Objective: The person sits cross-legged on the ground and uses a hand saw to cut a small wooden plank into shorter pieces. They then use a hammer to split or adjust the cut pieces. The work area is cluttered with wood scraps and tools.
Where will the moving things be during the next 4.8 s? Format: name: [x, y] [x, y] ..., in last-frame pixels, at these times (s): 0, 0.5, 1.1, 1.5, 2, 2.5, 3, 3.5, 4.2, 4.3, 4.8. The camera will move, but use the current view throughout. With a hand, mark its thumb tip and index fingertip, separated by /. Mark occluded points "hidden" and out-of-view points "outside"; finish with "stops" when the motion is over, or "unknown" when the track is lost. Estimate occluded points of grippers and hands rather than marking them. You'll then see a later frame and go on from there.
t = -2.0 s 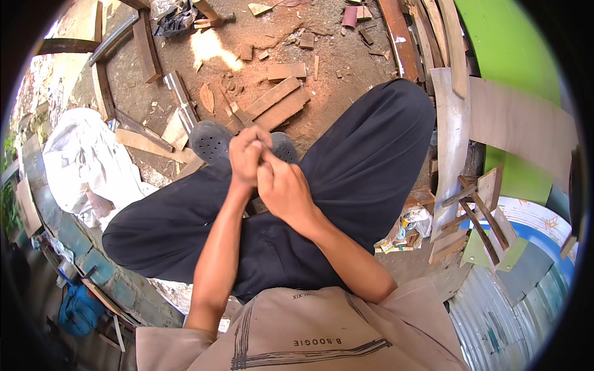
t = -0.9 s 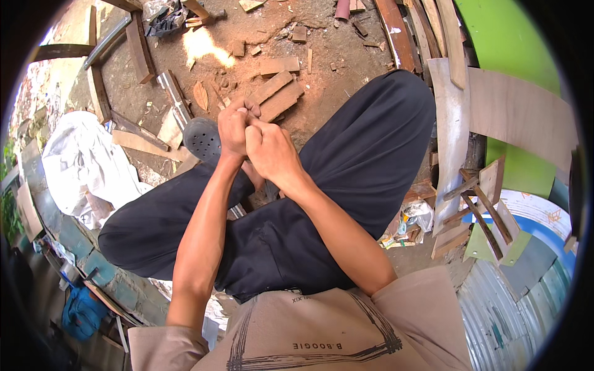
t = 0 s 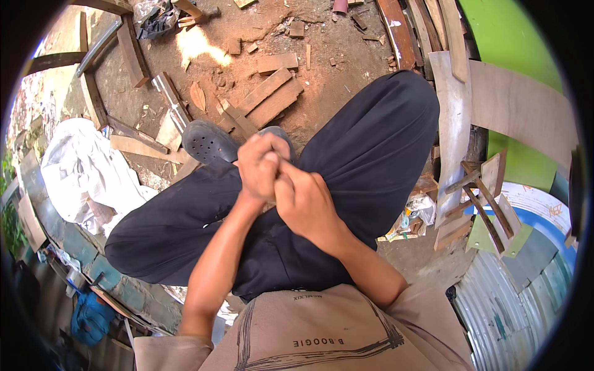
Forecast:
hand saw with wooden handle: [249, 139] [242, 130] [223, 111] [254, 144] [252, 140] [250, 139] [265, 152] [263, 151] [233, 118] [255, 154] [250, 144]
left hand: [274, 155]/[281, 157] [265, 145]/[270, 149] [246, 120]/[252, 125] [279, 162]/[285, 163] [279, 158]/[285, 157] [270, 158]/[278, 158] [295, 172]/[301, 169] [294, 175]/[300, 173] [258, 132]/[265, 135] [288, 184]/[294, 178] [275, 169]/[280, 165]
right hand: [280, 177]/[273, 170] [268, 168]/[263, 160] [249, 134]/[245, 135] [283, 186]/[278, 179] [283, 177]/[275, 170] [275, 178]/[269, 167] [301, 192]/[290, 178] [295, 194]/[285, 180] [264, 149]/[255, 144] [290, 201]/[278, 183] [279, 185]/[268, 171]

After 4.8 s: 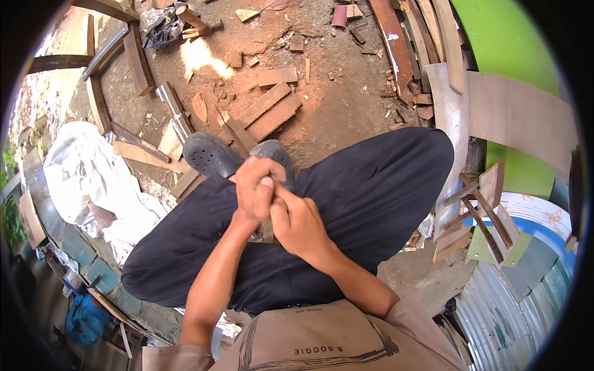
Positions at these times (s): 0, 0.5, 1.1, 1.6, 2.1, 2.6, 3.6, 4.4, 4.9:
hand saw with wooden handle: [248, 158] [249, 156] [270, 191] [249, 170] [308, 221] [306, 206] [297, 209] [294, 231] [295, 226]
left hand: [272, 183]/[277, 179] [274, 172]/[278, 171] [311, 229]/[314, 222] [232, 153]/[240, 139] [242, 126]/[218, 113] [240, 124]/[222, 110] [239, 120]/[227, 104] [223, 114]/[225, 108] [222, 114]/[225, 107]
right hand: [276, 199]/[266, 184] [278, 193]/[269, 182] [311, 235]/[298, 218] [262, 196]/[260, 166] [340, 283]/[340, 239] [333, 274]/[337, 228] [319, 270]/[324, 229] [315, 277]/[316, 245] [314, 271]/[316, 239]

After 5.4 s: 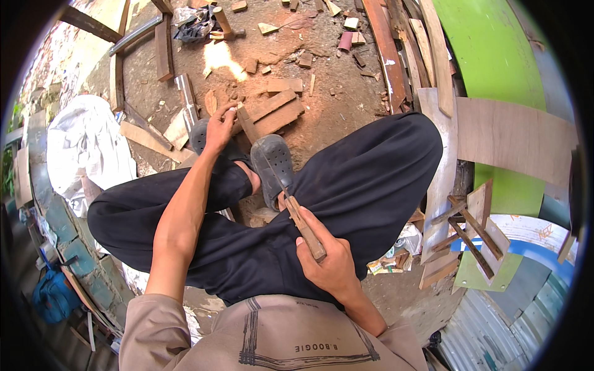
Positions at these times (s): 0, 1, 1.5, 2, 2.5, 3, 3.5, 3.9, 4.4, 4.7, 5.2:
hand saw with wooden handle: [285, 193] [255, 146] [247, 128] [251, 128] [247, 119] [248, 115] [251, 121] [251, 121] [252, 135] [270, 170] [265, 171]
left hand: [232, 109]/[236, 105] [215, 120]/[209, 120] [230, 130]/[206, 115] stops
right hand: [302, 242]/[304, 209] [262, 172]/[266, 147] [258, 153]/[263, 132] [264, 155]/[268, 133] [260, 146]/[264, 126] [260, 144]/[263, 122] [268, 155]/[268, 130] [268, 156]/[267, 130] [277, 169]/[272, 137] [288, 205]/[281, 165] [280, 207]/[275, 167]

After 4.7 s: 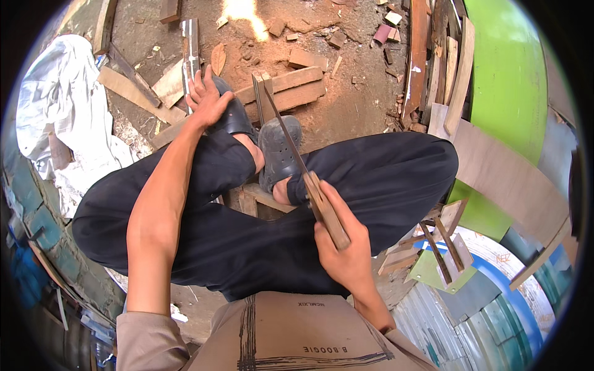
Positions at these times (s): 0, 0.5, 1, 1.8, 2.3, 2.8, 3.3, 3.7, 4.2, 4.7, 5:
hand saw with wooden handle: [305, 173] [301, 173] [304, 177] [277, 104] [302, 140] [297, 108] [297, 116] [314, 174] [312, 175] [307, 172] [284, 96]
left hand: [233, 94]/[206, 66] [229, 96]/[203, 67] [226, 93]/[202, 64] [217, 88]/[200, 65] [308, 161]/[312, 134] [309, 141]/[308, 144] [321, 153]/[317, 155] [348, 221]/[340, 215] [340, 222]/[332, 214] [332, 218]/[326, 211] [299, 129]/[294, 132]
right hand: [319, 214]/[321, 171] [311, 215]/[314, 171] [310, 219]/[314, 177] [274, 142]/[287, 110] [303, 204]/[302, 160] [308, 175]/[301, 144] [320, 186]/[313, 152] [344, 255]/[331, 216] [336, 259]/[330, 214] [327, 250]/[321, 209] [299, 159]/[293, 134]

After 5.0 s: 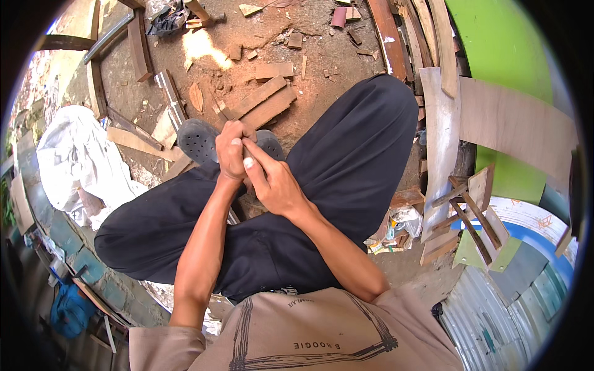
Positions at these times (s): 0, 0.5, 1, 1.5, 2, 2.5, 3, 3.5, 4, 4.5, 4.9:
hand saw with wooden handle: [228, 124] [288, 179] [267, 188] [261, 178] [260, 172] [259, 167] [260, 175] [259, 167] [258, 168] [268, 166] [265, 161]
left hand: [246, 148]/[253, 150] [330, 219]/[328, 212] [292, 225]/[294, 213] [284, 217]/[291, 209] [284, 203]/[287, 196] [278, 193]/[281, 186] [278, 203]/[285, 196] [283, 194]/[285, 187] [279, 198]/[284, 190] [300, 199]/[299, 189] [289, 193]/[293, 184]
right hand: [252, 174]/[251, 152] [328, 248]/[320, 215] [287, 251]/[286, 215] [282, 245]/[280, 211] [282, 223]/[280, 198] [280, 212]/[277, 187] [282, 221]/[280, 197] [286, 213]/[280, 192] [283, 216]/[278, 193] [301, 214]/[294, 193] [292, 212]/[286, 188]

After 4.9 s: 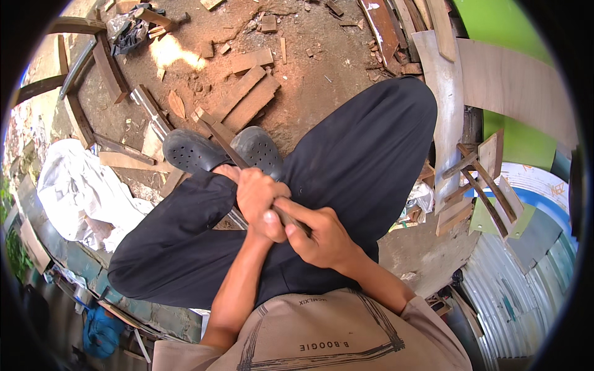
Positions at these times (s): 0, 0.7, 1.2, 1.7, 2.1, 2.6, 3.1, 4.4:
hand saw with wooden handle: [245, 169] [259, 190] [224, 218] [211, 226] [230, 212] [243, 230] [244, 220] [215, 179]
left hand: [275, 202]/[281, 187] [217, 168]/[228, 148] [234, 127]/[222, 136] [234, 121]/[223, 131] [234, 124]/[225, 130] [265, 245]/[269, 215] [287, 287]/[303, 240] [229, 193]/[248, 182]
right hand: [284, 219]/[274, 193] [299, 231]/[285, 197] [239, 273]/[243, 220] [236, 271]/[229, 228] [257, 259]/[253, 216] [276, 277]/[267, 234] [292, 280]/[282, 236] [245, 220]/[235, 189]

